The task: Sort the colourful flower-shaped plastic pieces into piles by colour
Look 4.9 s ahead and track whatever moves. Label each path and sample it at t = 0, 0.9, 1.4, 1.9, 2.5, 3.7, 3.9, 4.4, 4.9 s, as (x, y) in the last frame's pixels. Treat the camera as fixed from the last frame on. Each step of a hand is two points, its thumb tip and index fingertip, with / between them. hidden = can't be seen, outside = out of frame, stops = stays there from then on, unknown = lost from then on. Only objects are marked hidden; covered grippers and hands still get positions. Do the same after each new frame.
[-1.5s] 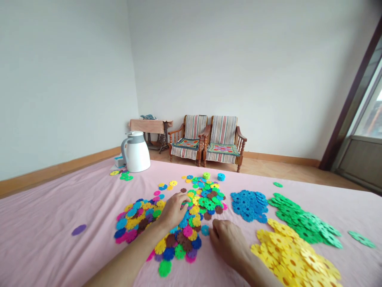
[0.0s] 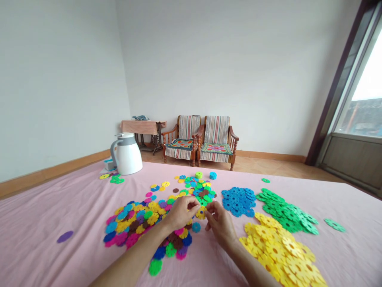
yellow flower-shaped piece: (166, 184) (166, 184) (166, 184) (170, 187) (175, 191) hidden hidden hidden hidden
blue flower-shaped piece: (155, 188) (155, 188) (155, 188) (155, 188) (155, 188) (156, 187) (159, 189) (198, 210) hidden
left hand: (199, 205)/(200, 211) (194, 221)/(195, 217) (172, 195)/(175, 192) (167, 188)/(170, 188) (173, 189)/(175, 191) (157, 189)/(156, 187) (160, 189)/(159, 190) (198, 201)/(195, 209) (190, 200)/(190, 206)
right hand: (206, 211)/(206, 213) (223, 213)/(220, 220) (212, 222)/(205, 222) (211, 222)/(202, 220) (211, 221)/(203, 219) (218, 217)/(216, 223) (210, 220)/(208, 227) (209, 214)/(208, 211) (240, 198)/(240, 195)

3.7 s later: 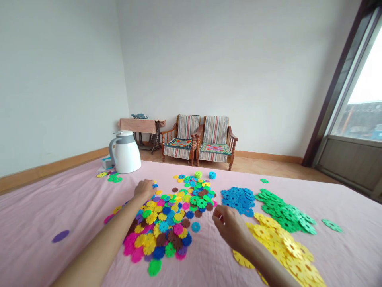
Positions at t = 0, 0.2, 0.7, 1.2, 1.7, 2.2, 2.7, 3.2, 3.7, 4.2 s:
blue flower-shaped piece: (155, 187) (158, 189) (199, 209) hidden hidden hidden hidden hidden hidden hidden
left hand: (156, 188)/(155, 186) (159, 189)/(158, 190) (198, 201)/(194, 208) (190, 200)/(190, 205) (187, 205)/(191, 207) (185, 207)/(190, 208) (183, 211)/(188, 211) (180, 212)/(185, 209) (180, 211)/(186, 207) (178, 213)/(183, 208)
right hand: (218, 217)/(215, 223) (210, 220)/(208, 226) (209, 214)/(208, 211) (240, 198)/(240, 195) (214, 222)/(209, 225) (211, 229)/(206, 233) (208, 231)/(205, 237) (208, 244)/(199, 240) (203, 247)/(195, 240) (202, 243)/(194, 239)

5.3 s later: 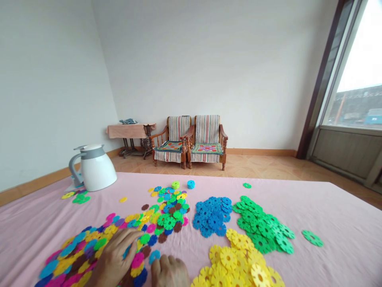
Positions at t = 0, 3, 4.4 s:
left hand: (137, 241)/(144, 234) (126, 246)/(133, 242) (140, 228)/(146, 219)

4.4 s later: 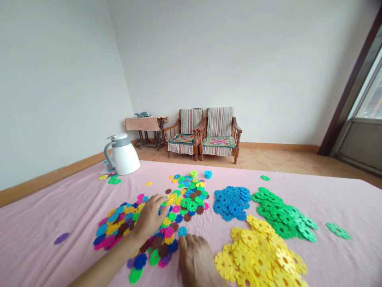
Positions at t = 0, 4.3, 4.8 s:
blue flower-shaped piece: (175, 181) (175, 181) (183, 187)
left hand: (168, 205)/(172, 199) (167, 186)/(172, 186) unknown

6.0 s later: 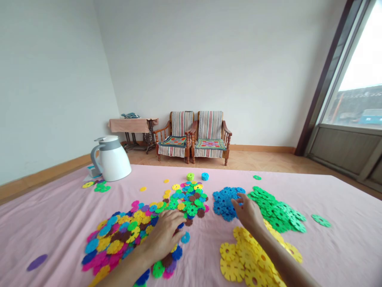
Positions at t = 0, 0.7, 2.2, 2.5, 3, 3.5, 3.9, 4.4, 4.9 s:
green flower-shaped piece: (191, 210) (191, 210) (191, 210) (193, 217) (194, 217) (207, 227) (276, 206) hidden hidden
left hand: (185, 233)/(189, 225) (174, 203)/(177, 205) (189, 219)/(198, 210) (191, 217)/(197, 218) (196, 218)/(199, 220) (204, 220)/(204, 228) (194, 212)/(194, 217) (182, 212)/(187, 203) (188, 207)/(191, 208)
right hand: (234, 200)/(234, 197) (219, 230)/(215, 237) (244, 206)/(242, 204) (225, 220)/(219, 220) (218, 229)/(212, 230) (215, 224)/(215, 228) (274, 204)/(273, 201) (239, 212)/(235, 210) (230, 218)/(225, 217)

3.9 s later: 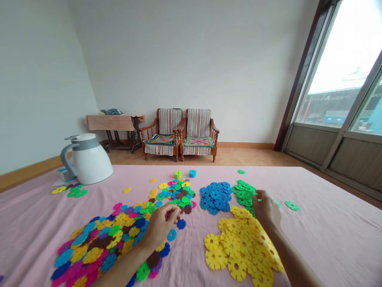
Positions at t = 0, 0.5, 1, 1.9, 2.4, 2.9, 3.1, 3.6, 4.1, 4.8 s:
green flower-shaped piece: hidden (172, 206) (171, 206) (260, 201) hidden hidden hidden hidden hidden hidden
yellow flower-shaped piece: (163, 186) (163, 186) (163, 186) (163, 186) (163, 186) (165, 187) (165, 187) (184, 203) hidden hidden
left hand: (181, 209)/(181, 215) (169, 211)/(174, 201) (175, 205)/(178, 206) (163, 201)/(166, 200) (160, 191)/(166, 186) (163, 192)/(164, 191) (165, 190)/(165, 190) (182, 197)/(183, 201) (190, 211)/(191, 200) (172, 209)/(179, 203)
right hand: (255, 195)/(254, 193) (224, 206)/(221, 204) (216, 212)/(211, 212) (255, 197)/(257, 194) (221, 210)/(217, 209) (222, 209)/(219, 210) (222, 209)/(218, 211) (229, 204)/(225, 204) (229, 204)/(225, 205) (209, 221)/(205, 225)

